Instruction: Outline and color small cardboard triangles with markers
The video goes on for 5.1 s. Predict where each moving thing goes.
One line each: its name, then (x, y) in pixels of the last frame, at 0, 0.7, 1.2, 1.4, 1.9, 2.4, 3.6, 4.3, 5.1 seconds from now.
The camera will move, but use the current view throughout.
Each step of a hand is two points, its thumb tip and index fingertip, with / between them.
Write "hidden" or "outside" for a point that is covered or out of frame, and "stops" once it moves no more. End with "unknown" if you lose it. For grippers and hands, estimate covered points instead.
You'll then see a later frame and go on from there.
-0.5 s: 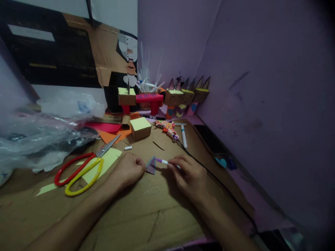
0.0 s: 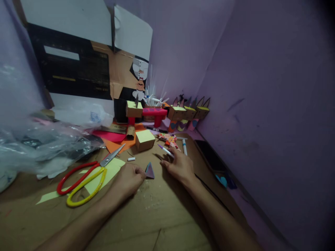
purple marker with white barrel: (168, 152) (174, 159) (175, 164) (172, 186) (170, 187) (170, 190) (172, 186) (171, 180) (170, 189)
blue-outlined cardboard triangle: (162, 160) (161, 163) (157, 179) (156, 180) stops
left hand: (143, 176)/(144, 181) (156, 172)/(155, 173) (149, 185)/(150, 190) (147, 188)/(148, 194) stops
right hand: (163, 161)/(166, 151) (165, 161)/(166, 165) (176, 167)/(171, 176) (178, 185)/(173, 186) (175, 188)/(172, 187) (174, 190)/(172, 190) (177, 189)/(174, 188) (176, 182)/(173, 180) (174, 188)/(171, 189)

